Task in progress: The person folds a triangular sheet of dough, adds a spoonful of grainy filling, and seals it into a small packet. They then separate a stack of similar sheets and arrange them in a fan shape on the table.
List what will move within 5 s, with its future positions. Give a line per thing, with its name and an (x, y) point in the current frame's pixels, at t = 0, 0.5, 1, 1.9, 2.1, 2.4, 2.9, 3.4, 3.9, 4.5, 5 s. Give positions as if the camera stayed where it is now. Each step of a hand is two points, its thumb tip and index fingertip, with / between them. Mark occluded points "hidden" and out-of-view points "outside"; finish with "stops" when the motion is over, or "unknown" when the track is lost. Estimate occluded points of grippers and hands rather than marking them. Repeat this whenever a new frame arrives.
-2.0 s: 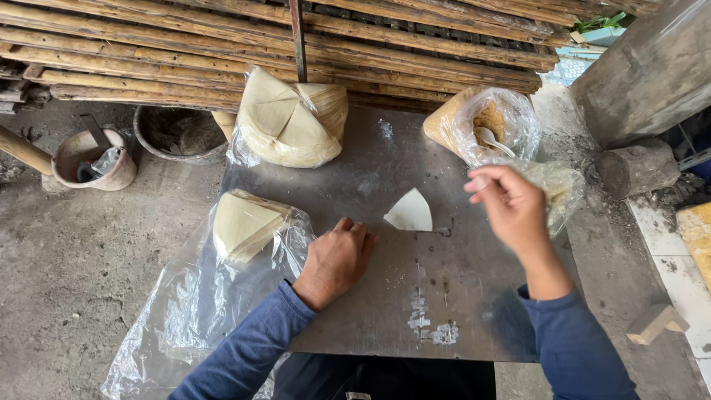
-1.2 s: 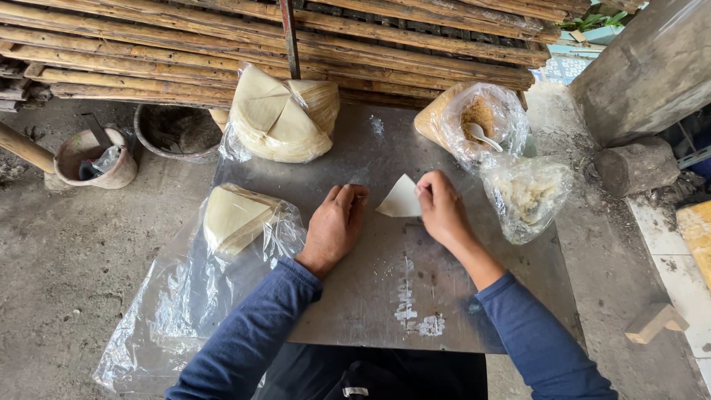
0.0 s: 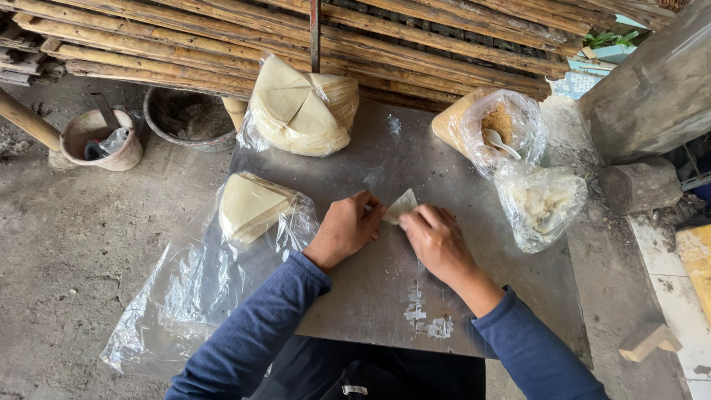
triangular dough sheet: (401, 207) (399, 227) stops
white plastic spoon: (501, 143) (501, 143) (506, 136) (517, 143) (469, 183) (421, 230) (408, 233) (408, 234) (411, 232) (524, 139) (494, 142)
left hand: (384, 210)/(378, 211) (383, 235)/(379, 215) (379, 231)/(375, 218) (381, 229)/(375, 221) (381, 227)/(376, 222) (381, 231)/(376, 224) (378, 231)/(375, 220) (376, 219)/(375, 213) (375, 213)/(375, 213) (380, 225)/(383, 214) (384, 230)/(384, 218)
right hand: (403, 227)/(403, 221) (459, 193)/(455, 187) (519, 150)/(520, 147) (547, 157)/(543, 153) (501, 196)/(496, 191) (454, 233)/(450, 229) (439, 252)/(433, 240) (436, 254)/(430, 243) (437, 252)/(430, 243) (548, 164)/(547, 157) (417, 258)/(415, 242)

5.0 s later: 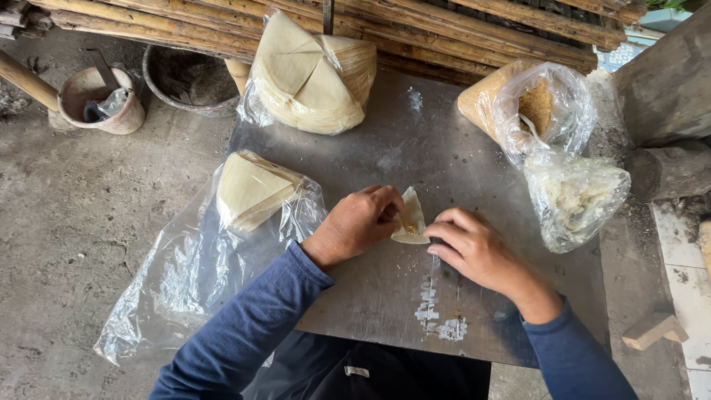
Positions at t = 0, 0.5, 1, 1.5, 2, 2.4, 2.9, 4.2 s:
triangular dough sheet: (410, 220) (410, 217) (405, 209) (405, 209) (406, 206) (408, 212) stops
left hand: (395, 222)/(395, 209) (395, 230)/(398, 220) (392, 232)/(398, 220) (395, 237)/(402, 220) (400, 238)/(403, 221) (395, 238)/(399, 224) (402, 221)/(398, 207) (400, 223)/(394, 212)
right hand: (429, 253)/(428, 236) (428, 240)/(423, 229) (410, 237)/(410, 223) (407, 251)/(407, 231) (407, 242)/(408, 227) (412, 239)/(411, 232) (415, 226)/(420, 219) (406, 230)/(411, 216)

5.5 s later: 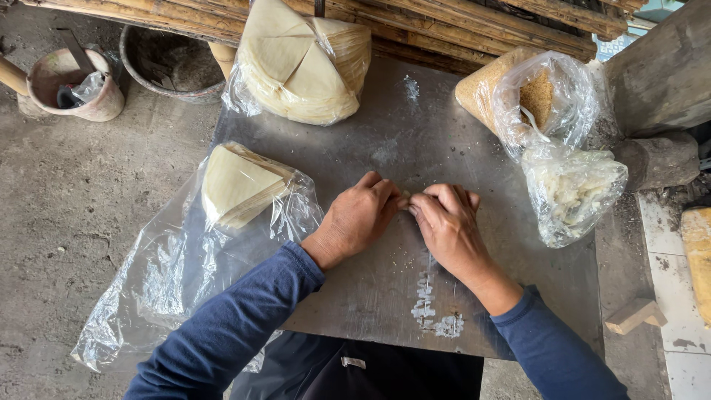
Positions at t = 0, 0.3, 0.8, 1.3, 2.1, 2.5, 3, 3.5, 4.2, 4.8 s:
triangular dough sheet: (407, 203) (402, 196) (405, 188) (411, 194) (394, 347) hidden hidden hidden hidden hidden
clear plastic bag: (194, 253) (194, 253) (194, 253) (194, 253) (194, 253) (194, 253) (194, 253) (220, 279) (223, 276) (228, 280)
left hand: (401, 205)/(394, 195) (391, 199)/(397, 183) (390, 192)/(394, 178) (399, 196)/(399, 185) (414, 245)/(412, 225) (169, 390)/(146, 397) (159, 370)/(154, 357) outside/(142, 389) (232, 230)/(220, 207) (239, 226)/(235, 201)
right hand: (410, 211)/(411, 201) (423, 213)/(409, 195) (412, 201)/(407, 172) (412, 202)/(413, 188) (405, 351)/(402, 345) (392, 314)/(389, 304) (431, 338)/(416, 322) (437, 226)/(430, 218) (423, 236)/(419, 228) (420, 237)/(415, 231)

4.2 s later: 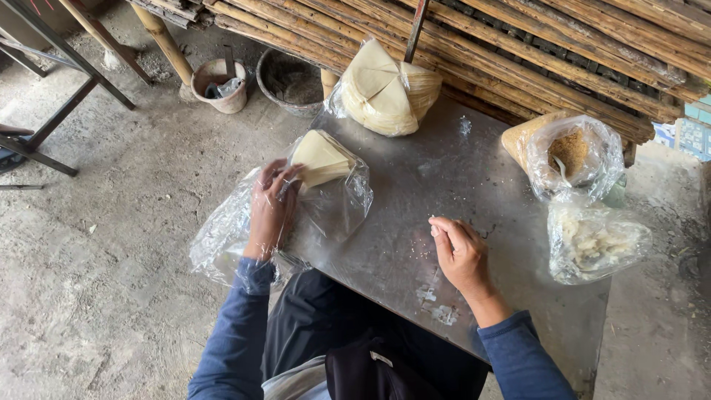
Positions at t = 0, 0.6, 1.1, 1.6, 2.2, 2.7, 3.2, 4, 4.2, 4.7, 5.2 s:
clear plastic bag: (283, 217) (285, 218) (288, 211) (286, 212) (278, 214) (281, 212) (277, 213) (286, 227) (285, 201) stops
small stack of dough sheets: hidden hidden hidden hidden hidden (319, 158) (268, 218) (131, 272) (270, 201) (448, 184) (460, 155)
left hand: (300, 183)/(297, 165) (305, 181)/(308, 162) (302, 175)/(306, 163) (307, 175)/(303, 155) (315, 179)/(305, 159) (309, 167)/(304, 158) (246, 225)/(246, 216) (85, 268)/(103, 244) (233, 181)/(251, 170) (434, 163)/(440, 173) (428, 173)/(439, 166)
right hand: (437, 228)/(434, 220) (434, 229)/(431, 223) (437, 229)/(434, 223) (440, 226)/(437, 220) (437, 228)/(434, 221) (436, 228)/(433, 222) (433, 229)/(431, 221) (266, 263)/(260, 224) (331, 218)/(322, 197) (465, 194)/(466, 177) (453, 174)/(466, 157)

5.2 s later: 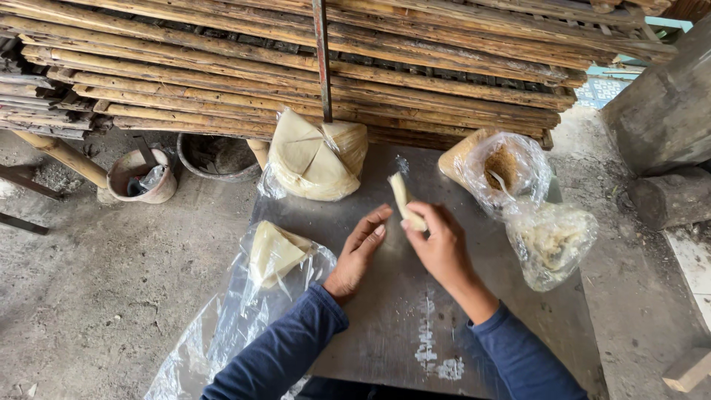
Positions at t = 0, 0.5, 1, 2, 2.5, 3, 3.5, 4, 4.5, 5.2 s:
small stack of dough sheets: (405, 203) (388, 220) (383, 225) (387, 236) stops
triangular dough sheet: hidden hidden hidden hidden hidden (402, 232) (412, 219) (390, 166) (387, 176) (390, 185)
left hand: (381, 230)/(389, 214) (370, 226)/(388, 219) (383, 229)/(389, 220) (387, 232)/(391, 229) (392, 236)/(391, 228) (389, 232)/(389, 228) (387, 231)/(383, 229) (383, 228)/(380, 226) stops
right hand: (405, 223)/(411, 205) (394, 235)/(400, 215) (393, 239)/(399, 221) (401, 243)/(403, 239) (405, 237)/(402, 236) (409, 232)/(406, 231) (415, 220)/(413, 217) (395, 172)/(394, 170) (386, 190)/(383, 183) (410, 202)/(409, 187)

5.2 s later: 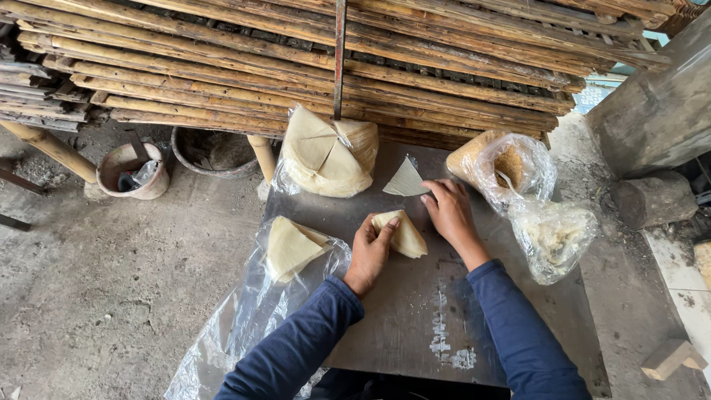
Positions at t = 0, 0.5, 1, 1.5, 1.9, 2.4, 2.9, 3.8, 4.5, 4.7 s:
small stack of dough sheets: (402, 232) (403, 233) (402, 233) (399, 231) (393, 217) (393, 222) (391, 223) (400, 236) stops
triangular dough sheet: hidden hidden hidden hidden hidden hidden (411, 219) (414, 157) (399, 184) (399, 184)
left hand: (395, 219)/(397, 217) (396, 220)/(397, 220) (394, 219)/(396, 220) (387, 217)/(392, 216) (377, 214)/(391, 207) (390, 218)/(390, 212) (394, 219)/(389, 211) (399, 230)/(395, 226) stops
right hand: (424, 198)/(424, 184) (402, 198)/(403, 187) (401, 186)/(402, 182) (412, 177)/(406, 172) (402, 228)/(404, 209) (404, 226)/(401, 215) (406, 216)/(405, 213) (423, 164)/(420, 159) (405, 201)/(399, 192) (405, 203)/(397, 193)

